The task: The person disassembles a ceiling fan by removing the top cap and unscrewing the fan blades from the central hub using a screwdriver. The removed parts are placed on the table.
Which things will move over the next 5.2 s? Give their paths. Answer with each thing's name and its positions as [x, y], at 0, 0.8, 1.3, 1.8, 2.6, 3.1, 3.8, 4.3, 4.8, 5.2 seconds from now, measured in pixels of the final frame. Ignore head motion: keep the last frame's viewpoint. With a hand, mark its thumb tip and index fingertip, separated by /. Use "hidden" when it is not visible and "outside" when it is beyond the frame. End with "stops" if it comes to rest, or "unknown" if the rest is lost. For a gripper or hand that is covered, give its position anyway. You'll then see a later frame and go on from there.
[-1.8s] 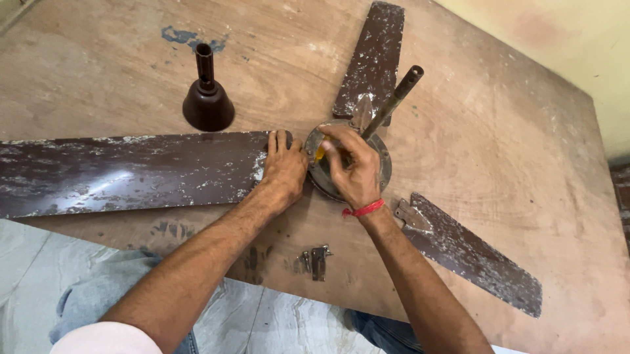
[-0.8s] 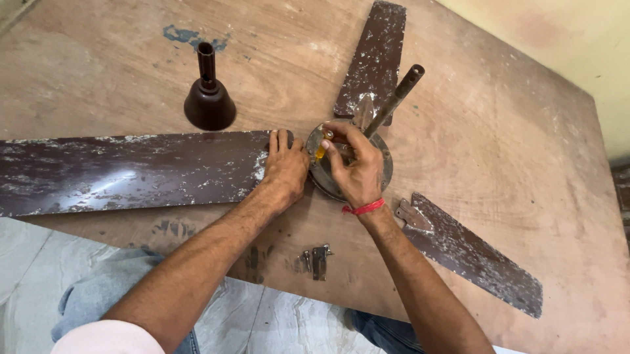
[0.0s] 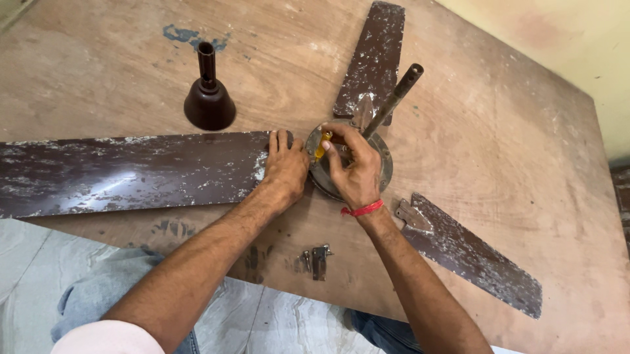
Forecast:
left hand: [291, 181]/[300, 159] [291, 182]/[299, 159] [292, 182]/[300, 156] [293, 184]/[299, 159] [291, 185]/[299, 158] [293, 184]/[299, 164] [305, 207]/[303, 144] [312, 179]/[307, 146] [310, 174]/[308, 162] [309, 172]/[307, 164]
right hand: [323, 143]/[325, 125] [327, 140]/[329, 124] [322, 144]/[327, 130] [328, 139]/[327, 127] [323, 140]/[323, 126] [329, 142]/[326, 126] [333, 145]/[334, 126] [328, 142]/[332, 121] [327, 142]/[332, 122] [332, 141]/[337, 121]

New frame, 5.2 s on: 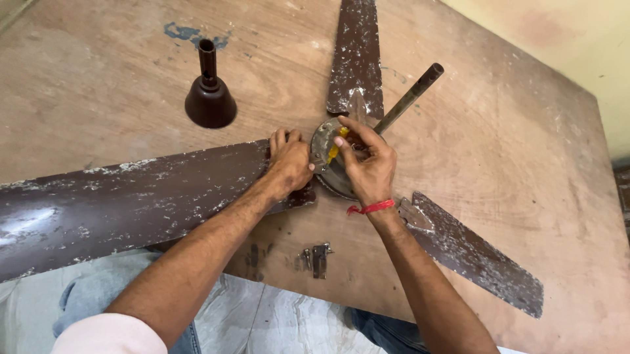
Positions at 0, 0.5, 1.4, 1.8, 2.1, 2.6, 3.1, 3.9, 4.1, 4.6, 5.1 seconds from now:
yellow screwdriver: [336, 147] [336, 147] [336, 149] [336, 147] [361, 140] [342, 171] [353, 169] [346, 238] [349, 233] [357, 230] [366, 226]
small metal screw: [325, 167] [324, 166] [324, 167] [324, 166] [322, 166] [324, 168] [332, 162] [329, 242] [337, 235] stops
left hand: [310, 170]/[309, 161] [309, 171]/[307, 161] [307, 174]/[307, 164] [309, 173]/[305, 165] [307, 174]/[307, 165] [311, 172]/[306, 164] [311, 172]/[306, 165] [312, 182]/[304, 166] [310, 180]/[306, 160] [304, 177]/[303, 150] [310, 189]/[309, 155]
right hand: [336, 140]/[342, 120] [335, 143]/[338, 122] [334, 144]/[337, 128] [333, 144]/[338, 127] [356, 144]/[354, 126] [327, 170]/[330, 162] [336, 169]/[334, 159] [339, 243]/[332, 237] [345, 238]/[338, 228] [359, 237]/[348, 221] [364, 211]/[355, 207]

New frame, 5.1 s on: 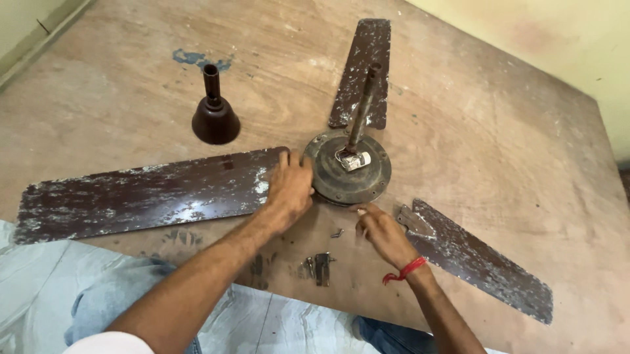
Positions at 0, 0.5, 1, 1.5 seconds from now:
yellow screwdriver: [363, 228] [362, 177] [336, 144] [337, 166]
left hand: [308, 196]/[305, 163] [312, 212]/[294, 186] [309, 201]/[309, 202] [392, 105]/[379, 71]
right hand: [361, 214]/[352, 211] [364, 176]/[372, 161] [333, 143]/[336, 132] [336, 162]/[340, 144]

